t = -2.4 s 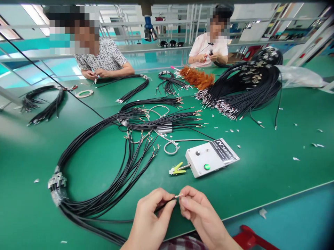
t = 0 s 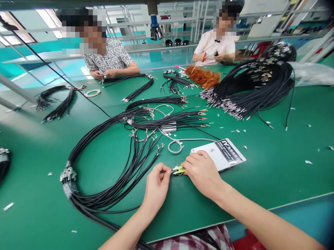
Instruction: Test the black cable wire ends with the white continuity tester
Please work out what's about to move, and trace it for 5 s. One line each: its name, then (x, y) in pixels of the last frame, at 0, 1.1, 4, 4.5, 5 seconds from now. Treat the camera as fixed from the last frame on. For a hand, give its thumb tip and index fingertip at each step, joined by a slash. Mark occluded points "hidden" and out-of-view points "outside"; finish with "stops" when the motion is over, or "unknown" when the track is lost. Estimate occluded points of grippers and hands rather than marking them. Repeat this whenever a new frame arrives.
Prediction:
white tester box with yellow clip: (218, 156) (218, 156) (211, 165) (210, 175) (214, 175)
black cable with stripped ends: (123, 211) (119, 221) hidden hidden hidden
right hand: (185, 167)/(186, 170) (221, 177)/(216, 179) (213, 177)/(204, 150) (215, 193)/(203, 159) (194, 194)/(188, 173)

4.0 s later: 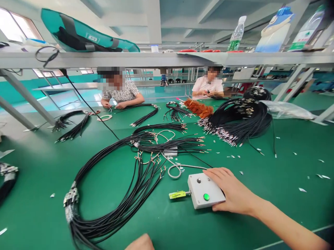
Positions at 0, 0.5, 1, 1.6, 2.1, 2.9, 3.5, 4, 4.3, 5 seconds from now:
white tester box with yellow clip: (211, 189) (212, 201) (213, 196) (215, 198) (216, 191) stops
right hand: (215, 204)/(204, 174) (219, 223)/(204, 184) (197, 217)/(191, 194) (194, 221)/(193, 188) (200, 214)/(201, 177) (181, 217)/(175, 218) (174, 221)/(176, 233) (180, 224)/(177, 234) (177, 225)/(175, 222) (186, 200)/(181, 191)

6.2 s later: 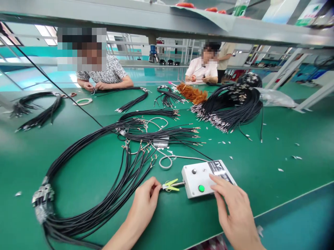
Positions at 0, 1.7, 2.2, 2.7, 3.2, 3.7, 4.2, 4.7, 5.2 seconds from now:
black cable with stripped ends: hidden hidden hidden (108, 241) (112, 234) (113, 237) (111, 240) (110, 242) (110, 243)

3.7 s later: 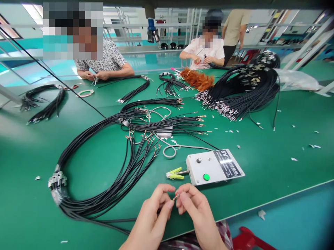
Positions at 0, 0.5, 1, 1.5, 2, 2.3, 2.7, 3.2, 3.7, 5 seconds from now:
black cable with stripped ends: (119, 221) (117, 223) (117, 225) (117, 226) (117, 226) (115, 227) (115, 230) (110, 236) (107, 229) (99, 217)
left hand: (172, 198)/(176, 194) (175, 204)/(176, 201) (171, 204)/(169, 213) (171, 203)/(170, 213) (175, 204)/(174, 207) (175, 196)/(172, 204) (171, 196)/(167, 203) (165, 195)/(165, 204) (165, 176)/(161, 181) (156, 173)/(153, 181)
right hand: (180, 193)/(176, 198) (181, 193)/(178, 202) (183, 198)/(181, 204) (179, 201)/(178, 208) (173, 203)/(176, 211) (172, 206)/(177, 213) (176, 203)/(177, 208) (174, 194)/(174, 196) (181, 173)/(182, 177) (214, 196)/(208, 198)

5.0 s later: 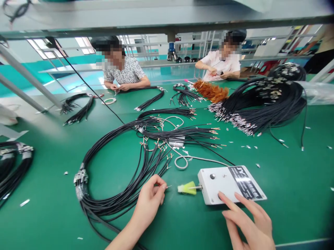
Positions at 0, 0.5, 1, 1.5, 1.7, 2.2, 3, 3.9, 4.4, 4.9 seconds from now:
black cable with stripped ends: hidden hidden hidden (133, 227) (131, 226) (131, 226) (128, 229) (123, 227) stops
left hand: (168, 183)/(165, 190) (144, 164)/(139, 162) unknown

